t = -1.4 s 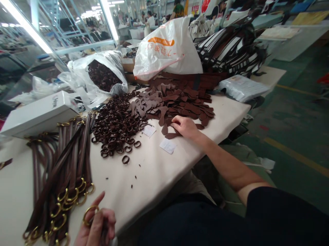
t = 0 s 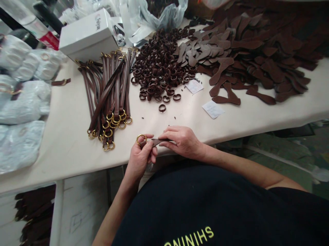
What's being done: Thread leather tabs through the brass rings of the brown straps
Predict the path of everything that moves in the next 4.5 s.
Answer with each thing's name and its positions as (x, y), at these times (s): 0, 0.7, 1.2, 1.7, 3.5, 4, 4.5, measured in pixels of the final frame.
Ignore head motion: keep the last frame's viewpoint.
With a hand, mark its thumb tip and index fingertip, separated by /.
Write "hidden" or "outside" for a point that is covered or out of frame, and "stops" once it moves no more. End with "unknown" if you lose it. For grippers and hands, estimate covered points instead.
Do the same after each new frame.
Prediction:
brown ringed strap in white sleeve: (149, 161) (149, 159) (146, 163) (152, 147) (52, 110) stops
brown strap with brass rings: (106, 92) (106, 92) (106, 92) (106, 92) (106, 92) (96, 73) (188, 136)
brown leather tab: (161, 141) (160, 144) (165, 133) (161, 136) (43, 146) (43, 146) hidden
left hand: (152, 140)/(151, 139) (154, 141)/(151, 143) (152, 147)/(155, 134) (157, 147)/(161, 142) (97, 109)/(95, 107) (88, 90)/(88, 97) (180, 153)/(182, 144)
right hand: (159, 143)/(160, 142) (158, 146)/(161, 141) (160, 137)/(165, 139) (155, 140)/(160, 142) (182, 101)/(178, 100) (220, 104)/(213, 106) (192, 90)/(168, 99)

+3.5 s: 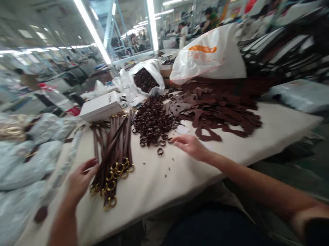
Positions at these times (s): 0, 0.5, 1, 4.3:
brown strap with brass rings: (111, 147) (107, 135) (184, 177) hidden
left hand: (101, 162)/(99, 160) (97, 147)/(95, 152) (182, 198)/(182, 187) unknown
right hand: (172, 146)/(170, 145) (201, 144)/(198, 145) (174, 142)/(161, 148) unknown

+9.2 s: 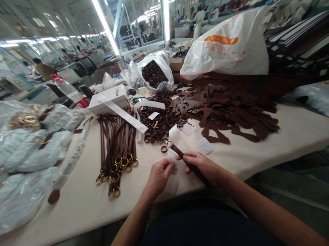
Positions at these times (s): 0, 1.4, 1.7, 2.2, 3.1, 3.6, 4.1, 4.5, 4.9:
brown strap with brass rings: (191, 166) (182, 163) (179, 164) (205, 182) (210, 208) (213, 208) (215, 211) (207, 211) (208, 204)
white protective sleeve: (173, 147) (164, 143) (169, 145) (187, 159) (171, 181) (181, 182) (190, 186) (185, 187) (188, 182)
left hand: (174, 164)/(174, 169) (162, 149)/(161, 150) (158, 153)/(156, 154) (200, 180)/(198, 181) (220, 221)/(215, 207) (240, 236)/(226, 200) (182, 185)/(187, 178) (190, 193)/(198, 188) (196, 191)/(204, 188)
right hand: (182, 156)/(176, 160) (171, 161)/(172, 167) (187, 171)/(186, 175) (210, 189)/(209, 194) (218, 214)/(223, 219) (231, 214)/(216, 193) (242, 232)/(225, 216) (227, 222)/(215, 219) (226, 225)/(214, 220)

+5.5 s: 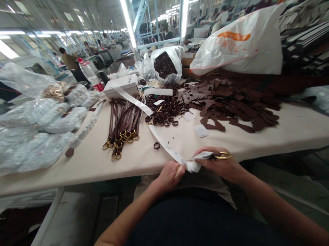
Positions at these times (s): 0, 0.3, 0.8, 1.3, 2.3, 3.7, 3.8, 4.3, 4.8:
brown strap with brass rings: (192, 165) (188, 161) (172, 164) (175, 171) (162, 179) (176, 178) (177, 179) (180, 179) (183, 171)
brown leather tab: hidden hidden hidden hidden (213, 122) (191, 160) (192, 162) (197, 163) (199, 159)
white protective sleeve: (177, 156) (175, 150) (166, 155) (178, 173) (165, 186) (178, 185) (178, 186) (180, 185) (181, 184)
left hand: (185, 165)/(183, 177) (185, 163)/(181, 175) (137, 123)/(156, 121) (163, 139)/(169, 138) (163, 160)/(161, 152) (186, 159)/(180, 163) (187, 161)/(181, 163) (192, 162)/(186, 165) (188, 166)/(188, 164)
right hand: (197, 161)/(195, 159) (180, 145)/(176, 153) (180, 168)/(177, 175) (186, 163)/(183, 172) (209, 130)/(207, 127) (191, 164)/(187, 153) (190, 164)/(187, 156) (193, 163)/(193, 163) (193, 157)/(195, 158)

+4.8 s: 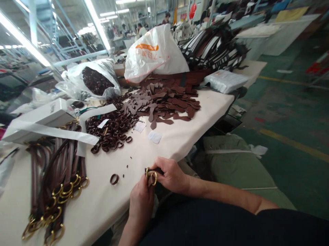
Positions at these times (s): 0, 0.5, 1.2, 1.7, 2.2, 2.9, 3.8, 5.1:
brown strap with brass rings: (150, 191) (144, 205) (149, 200) (145, 194) (142, 206) (136, 201) (139, 205) (138, 209)
brown leather tab: (157, 171) (160, 167) (156, 172) (181, 170) hidden hidden hidden hidden
brown leather tab: hidden hidden hidden (155, 123) (156, 124) (149, 153) (153, 182) (158, 186)
white protective sleeve: (147, 216) (148, 213) (150, 218) (151, 191) (150, 202) (140, 209) (142, 215) (141, 218)
left hand: (153, 181)/(152, 179) (146, 179)/(151, 182) (159, 181)/(163, 192) (117, 191)/(125, 181) (125, 185)/(134, 180) (130, 178)/(140, 183) (143, 184)/(149, 198) (145, 186)/(148, 201)
right hand: (151, 173)/(153, 173) (155, 170)/(159, 171) (156, 173)/(153, 174) (158, 125)/(155, 125) (157, 127)/(158, 124) (155, 152)/(153, 153) (151, 187)/(148, 181) (158, 181)/(155, 190)

